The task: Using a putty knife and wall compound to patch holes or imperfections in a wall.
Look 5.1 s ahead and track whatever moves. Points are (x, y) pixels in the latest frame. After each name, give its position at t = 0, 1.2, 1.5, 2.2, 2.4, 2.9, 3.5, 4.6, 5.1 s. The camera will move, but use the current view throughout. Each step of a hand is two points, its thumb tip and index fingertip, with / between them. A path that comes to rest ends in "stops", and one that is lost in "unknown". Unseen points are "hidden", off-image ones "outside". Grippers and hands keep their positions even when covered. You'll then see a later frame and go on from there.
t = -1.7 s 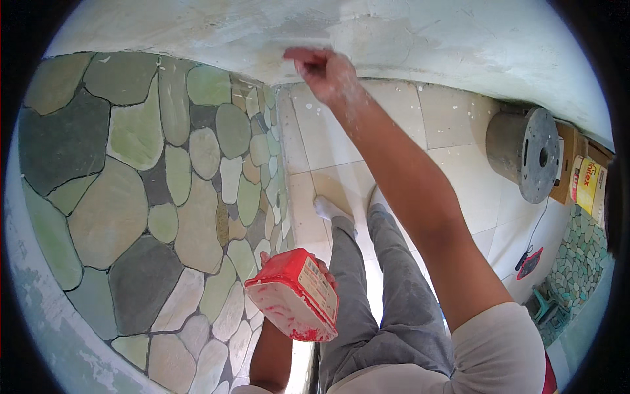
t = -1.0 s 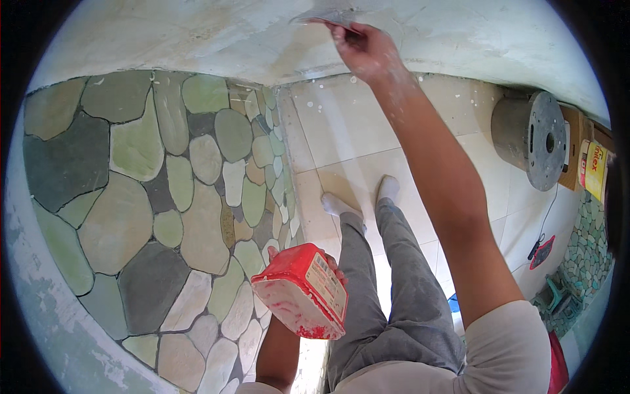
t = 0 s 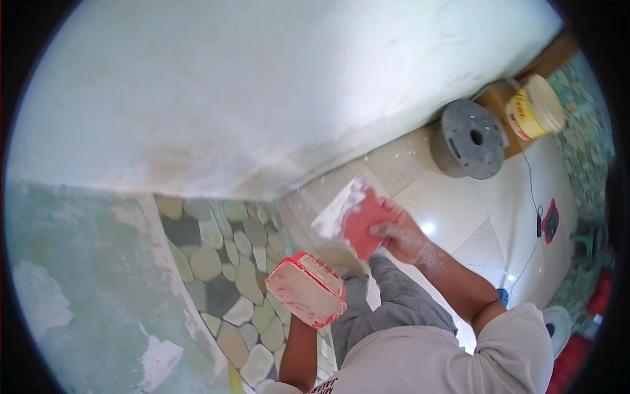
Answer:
red plastic putty knife: (356, 219) (547, 323) (563, 304) (585, 208) (582, 189) (572, 155) (572, 154) (570, 156) (563, 156)
red rectangular tub of wall compound: (306, 289) (479, 268) (513, 255) (526, 202) (522, 183) (538, 159) (509, 162) (506, 109) (520, 105)
left hand: (285, 275)/(308, 259) (469, 233)/(501, 223) (514, 226)/(530, 214) (526, 165)/(539, 172) (521, 142)/(537, 152) (538, 127)/(546, 130) (511, 102)/(528, 114) (492, 80)/(516, 113) (501, 79)/(521, 105)
right hand: (372, 223)/(367, 202) (540, 341)/(548, 320) (557, 323)/(567, 304) (580, 235)/(588, 225) (578, 216)/(587, 204) (570, 185)/(579, 171) (573, 184)/(574, 172) (574, 182)/(568, 167) (571, 182)/(564, 170)

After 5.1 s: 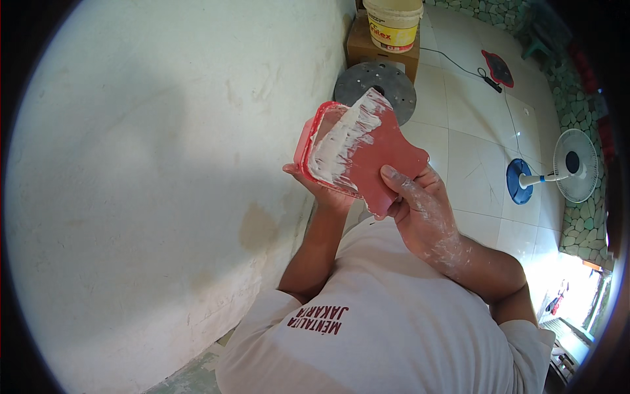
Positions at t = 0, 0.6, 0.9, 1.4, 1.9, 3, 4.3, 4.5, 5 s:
red plastic putty knife: (368, 154) (366, 154) (370, 149) (386, 115) (411, 62) (429, 72) (421, 44) (391, 28) outside
red rectangular tub of wall compound: (317, 138) (317, 140) (325, 140) (328, 141) (345, 120) (366, 85) (300, 221) (302, 228) (302, 175)
left hand: (276, 170)/(329, 115) (276, 168)/(329, 117) (281, 163)/(326, 120) (335, 123)/(355, 102) (352, 98)/(363, 83) (344, 114)/(367, 68) (268, 236)/(272, 204) (280, 253)/(278, 216) (289, 192)/(280, 161)
right hand: (391, 169)/(383, 156) (389, 169)/(384, 159) (396, 162)/(391, 152) (410, 137)/(402, 120) (436, 74)/(421, 64) (451, 74)/(438, 72) (440, 53)/(428, 48) (409, 34)/(395, 30) outside

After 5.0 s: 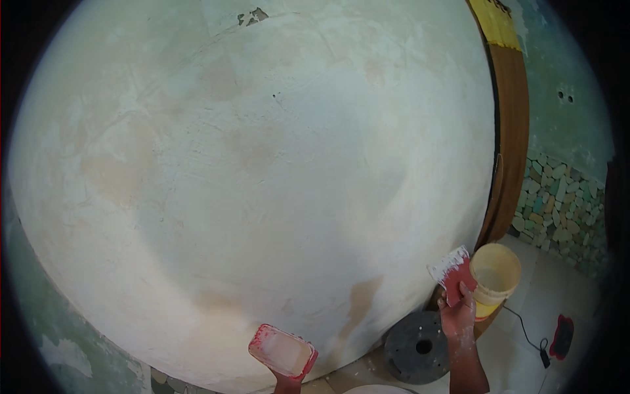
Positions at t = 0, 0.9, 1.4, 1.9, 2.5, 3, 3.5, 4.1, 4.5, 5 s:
red plastic putty knife: (453, 273) (427, 267) (424, 304) (476, 318) (532, 272) (535, 267) (489, 245) (456, 251) (450, 258) (425, 269)
red rectangular tub of wall compound: (282, 352) (276, 353) (275, 359) (313, 374) (380, 364) outside outside (494, 354) (495, 360) (507, 353)
left hand: (268, 351)/(282, 337) (263, 347)/(282, 334) (263, 348)/(286, 337) (295, 357)/(333, 346) (367, 342)/(401, 331) (352, 378)/(381, 366) outside/(419, 378) (475, 358)/(467, 335) (467, 364)/(465, 338) (490, 360)/(475, 333)
right hand: (463, 283)/(459, 278) (438, 274)/(434, 272) (429, 309)/(426, 306) (481, 329)/(476, 322) (544, 282)/(535, 277) (545, 276)/(539, 265) (494, 249)/(491, 248) (452, 253)/(450, 252) (450, 262)/(446, 263) (428, 274)/(423, 274)

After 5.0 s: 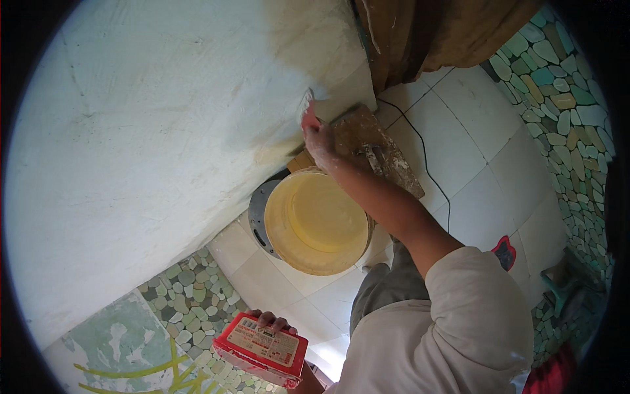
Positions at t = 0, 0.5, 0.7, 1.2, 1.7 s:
red plastic putty knife: (309, 111) (307, 110) (319, 121) (245, 233) (239, 252)
red rectangular tub of wall compound: (260, 350) (259, 361) (261, 362) (273, 362) (298, 339)
left hand: (239, 348)/(250, 311) (242, 363)/(246, 329) (244, 366)/(244, 334) (257, 367)/(251, 342) (292, 350)/(280, 333)
right hand: (310, 121)/(307, 118) (308, 120)/(307, 116) (328, 135)/(320, 125) (267, 237)/(247, 229) (244, 247)/(236, 244)

